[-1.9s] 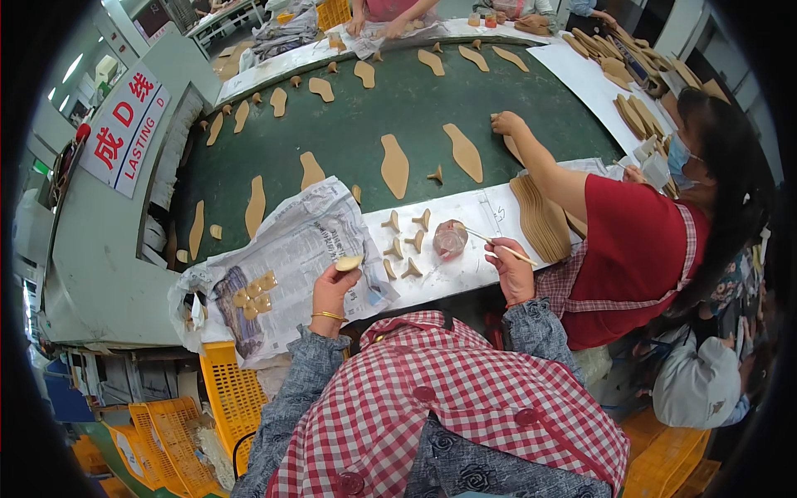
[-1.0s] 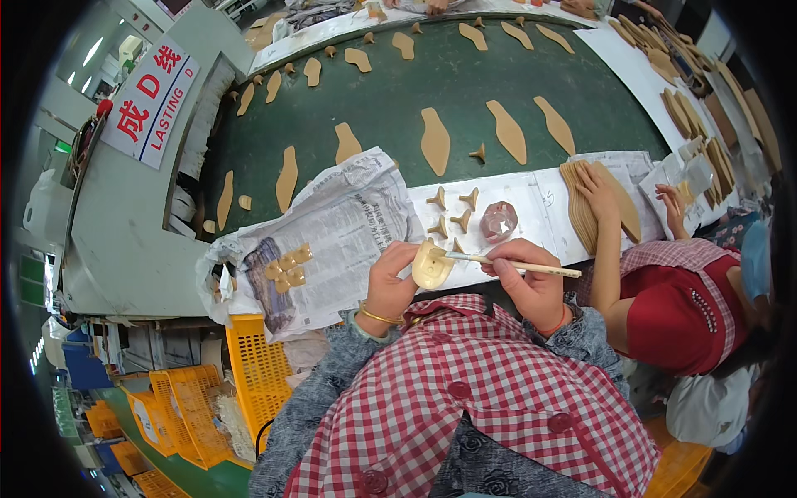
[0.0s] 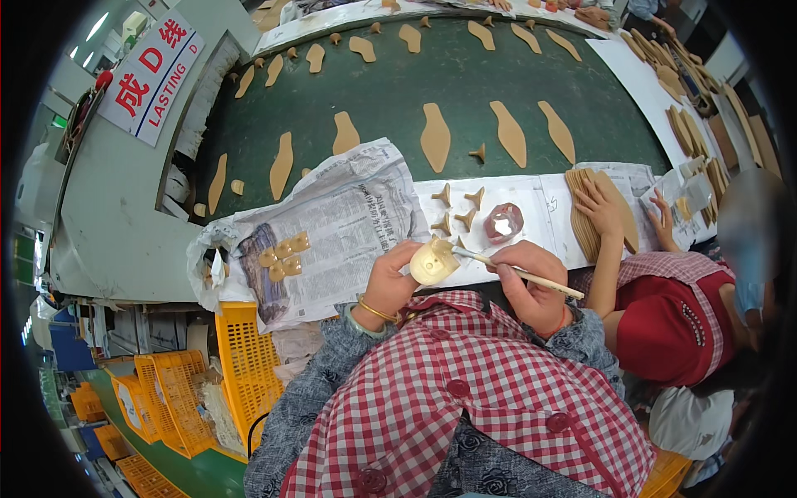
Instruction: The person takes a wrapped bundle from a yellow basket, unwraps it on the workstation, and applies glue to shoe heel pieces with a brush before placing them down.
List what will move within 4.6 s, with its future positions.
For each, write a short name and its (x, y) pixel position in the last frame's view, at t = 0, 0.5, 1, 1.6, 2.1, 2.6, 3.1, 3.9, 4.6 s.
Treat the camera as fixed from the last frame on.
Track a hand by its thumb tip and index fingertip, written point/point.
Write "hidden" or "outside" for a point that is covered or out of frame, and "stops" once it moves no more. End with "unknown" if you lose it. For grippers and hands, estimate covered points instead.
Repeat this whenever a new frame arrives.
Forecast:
wooden glue brush: (517, 270) (512, 284) (511, 285) (515, 280) (586, 252) (607, 262) (598, 246) (539, 251) (535, 226)
tan shoe heel piece: (433, 261) (431, 265) (430, 264) (429, 259) (473, 179) (526, 149) (519, 156) stops
left hand: (433, 272)/(434, 253) (431, 271)/(431, 252) (418, 263)/(422, 250) (416, 262)/(420, 247) (460, 191)/(460, 181) (512, 155)/(510, 150) (492, 121)/(488, 116) (305, 240)/(306, 240) (311, 211)/(309, 212)
right hand: (505, 267)/(498, 262) (496, 278)/(495, 270) (495, 279)/(494, 271) (503, 274)/(504, 267) (582, 247)/(583, 243) (604, 260)/(607, 255) (597, 244)/(595, 239) (543, 247)/(538, 239) (534, 223)/(534, 223)

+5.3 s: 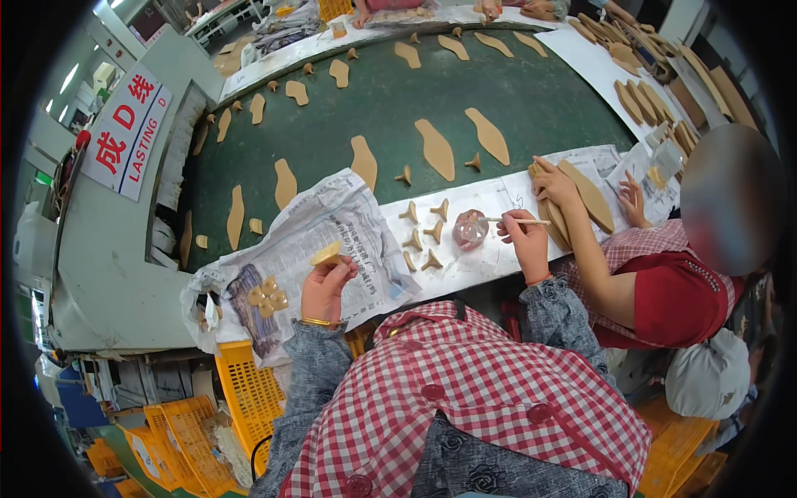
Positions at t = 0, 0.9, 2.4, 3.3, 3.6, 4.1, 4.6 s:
wooden glue brush: (508, 220) (505, 239) (481, 234) (467, 259) (462, 258) (466, 256) (463, 248)
tan shoe heel piece: (326, 254) (392, 264) (395, 242) (382, 257) (379, 258) (373, 257) (389, 260)
left hand: (340, 265)/(342, 258) (379, 276)/(378, 267) (409, 258)/(404, 241) (402, 267)/(396, 251) (393, 265)/(387, 252) (388, 263)/(382, 251) (401, 273)/(397, 257)
right hand: (506, 217)/(503, 216) (504, 238)/(497, 233) (478, 229)/(468, 228) (454, 253)/(448, 254) (446, 255)/(444, 254) (453, 252)/(451, 251) (451, 248)/(449, 243)

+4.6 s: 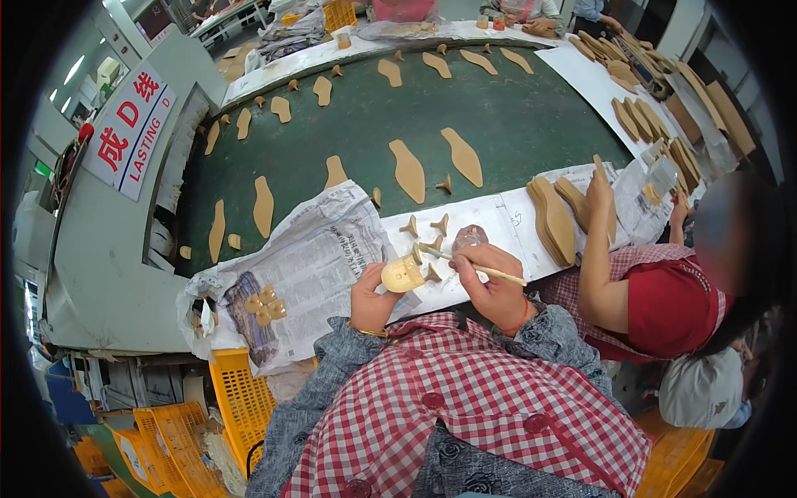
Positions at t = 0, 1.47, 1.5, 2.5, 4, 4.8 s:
wooden glue brush: (472, 264) (573, 260) (573, 259) (477, 253) (509, 236) (512, 251)
tan shoe heel piece: (402, 274) (514, 159) (515, 159) (472, 180) stops
tan shoe heel piece: hidden hidden hidden hidden (358, 266) (389, 277)
left hand: (405, 287)/(402, 271) (490, 179)/(487, 175) (492, 178)/(489, 174) (259, 303)/(260, 300) (370, 280)/(372, 269) (400, 288)/(399, 274)
right hand: (460, 264)/(458, 258) (568, 267)/(571, 253) (568, 267)/(571, 252) (483, 258)/(468, 241) (506, 233)/(503, 233) (514, 253)/(509, 247)

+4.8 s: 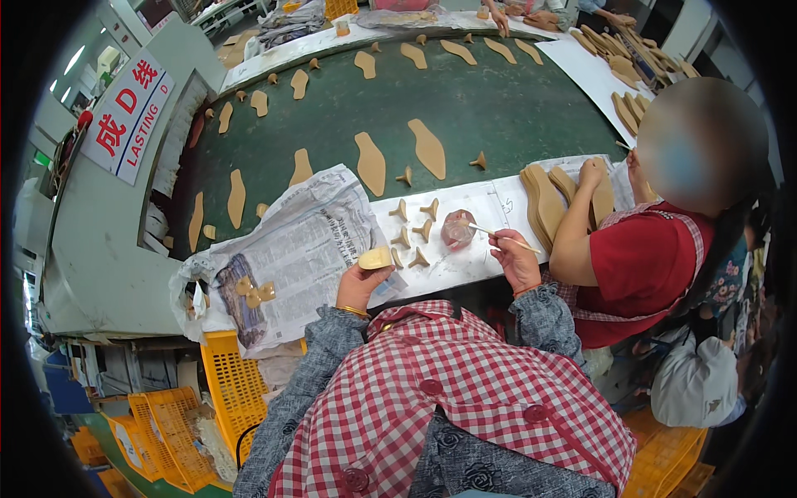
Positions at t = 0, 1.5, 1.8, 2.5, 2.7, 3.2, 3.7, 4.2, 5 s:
wooden glue brush: (501, 237) (466, 259) (457, 259) (454, 262) (447, 273) (472, 248) (456, 251) (533, 241) (577, 252)
tan shoe heel piece: (376, 259) (404, 267) (401, 265) (387, 263) (386, 264) (389, 260) (392, 261) (416, 203) (492, 161)
left hand: (387, 270)/(386, 257) (407, 276)/(404, 257) (404, 276)/(401, 258) (388, 268)/(382, 254) (386, 267)/(381, 255) (395, 271)/(391, 255) (399, 275)/(398, 260) (411, 217)/(409, 206) (483, 170)/(481, 165)
right hand: (503, 239)/(498, 233) (454, 255)/(450, 256) (444, 254)/(443, 253) (440, 256)/(439, 257) (436, 264)/(435, 265) (455, 242)/(453, 245) (438, 248)/(437, 248) (527, 232)/(522, 231) (572, 250)/(573, 244)

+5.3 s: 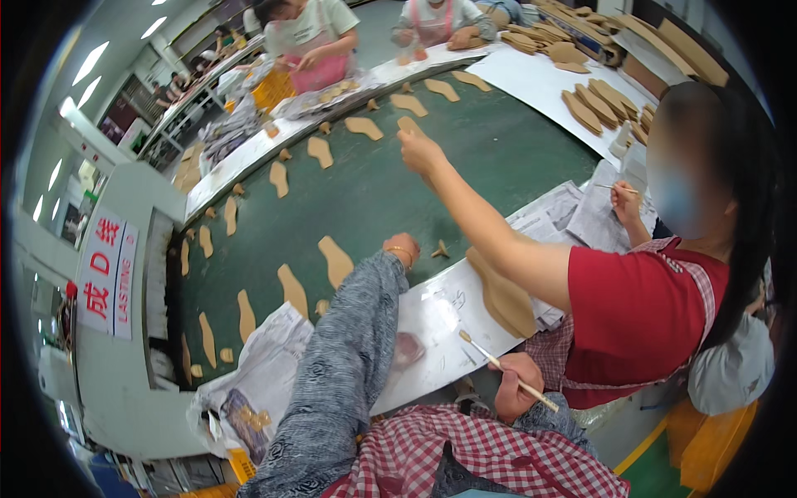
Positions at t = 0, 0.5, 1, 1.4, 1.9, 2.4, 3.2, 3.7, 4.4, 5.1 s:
wooden glue brush: (508, 371) (417, 421) (382, 435) (417, 374) (427, 334) (448, 334) (409, 371) (368, 418) (369, 423) (365, 434)
tan shoe heel piece: hidden hidden hidden hidden (253, 425) (270, 429) (323, 416) (316, 436) (316, 439) (310, 439)
left hand: (417, 254)/(414, 249) (259, 370)/(260, 369) (260, 412)/(261, 410) (266, 400)/(265, 398) (284, 399)/(289, 391) (304, 407)/(306, 393) (348, 398)/(343, 389) (342, 413)/(338, 402) (346, 422)/(343, 406) (338, 418)/(335, 407)
right hand: (509, 369)/(505, 362) (421, 420)/(417, 411) (383, 433)/(375, 425) (413, 372)/(410, 367) (418, 335)/(423, 331) (449, 329)/(445, 329) (418, 366)/(407, 367) (362, 417)/(358, 411) (361, 423)/(356, 417) (356, 430)/(354, 427)

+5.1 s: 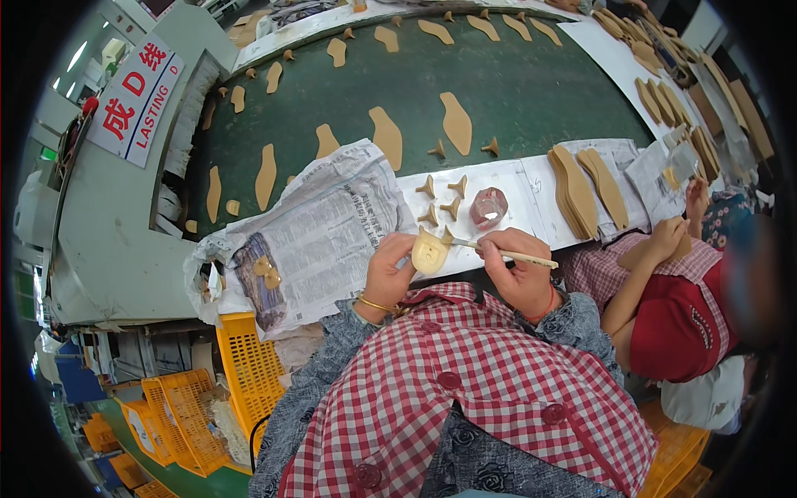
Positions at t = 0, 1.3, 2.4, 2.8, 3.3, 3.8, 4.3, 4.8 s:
wooden glue brush: (498, 251) (478, 254) (573, 234) (607, 235) (617, 245) (598, 228) (543, 229) (514, 251)
tan shoe heel piece: (430, 251) (408, 259) (447, 161) (515, 133) (548, 141) (541, 138) stops
left hand: (423, 257)/(425, 242) (408, 268)/(410, 250) (443, 178)/(443, 170) (508, 141)/(506, 138) (537, 144)/(535, 141) (476, 98)/(473, 96) (230, 246)/(228, 245) (266, 266)/(265, 266)
right hand: (488, 245)/(485, 242) (469, 252)/(465, 245) (575, 230)/(570, 224) (609, 234)/(606, 228) (617, 245)/(617, 238) (604, 229)/(600, 222) (555, 227)/(541, 218) (516, 243)/(503, 239)

